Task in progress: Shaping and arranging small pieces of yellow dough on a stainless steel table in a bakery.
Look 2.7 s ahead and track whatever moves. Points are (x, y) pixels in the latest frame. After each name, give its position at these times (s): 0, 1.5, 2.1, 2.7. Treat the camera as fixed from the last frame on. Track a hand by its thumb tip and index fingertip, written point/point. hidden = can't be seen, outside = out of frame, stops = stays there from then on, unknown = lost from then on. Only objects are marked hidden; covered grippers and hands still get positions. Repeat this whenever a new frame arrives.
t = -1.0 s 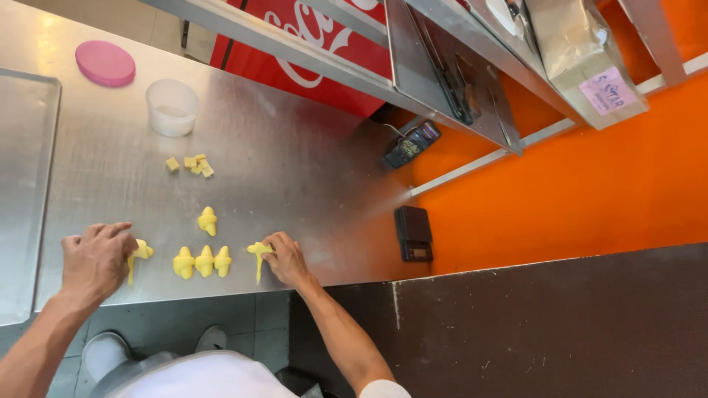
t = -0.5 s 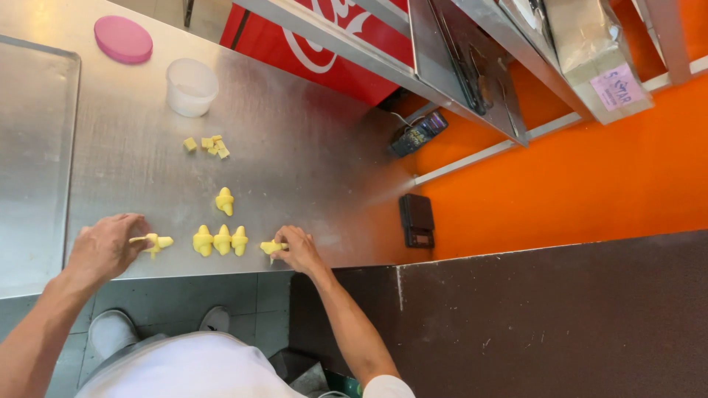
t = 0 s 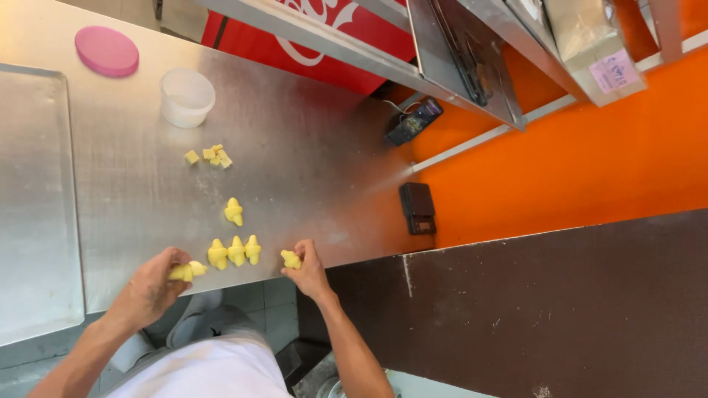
yellow rolled dough piece: (291, 260) (195, 198) outside hidden
yellow rolled dough piece: (233, 211) (178, 194) outside hidden
left hand: (185, 283)/(185, 263) (164, 207)/(178, 176) outside (224, 283)/(220, 243)
right hand: (284, 269)/(295, 249) (184, 210)/(184, 185) outside (248, 270)/(256, 233)

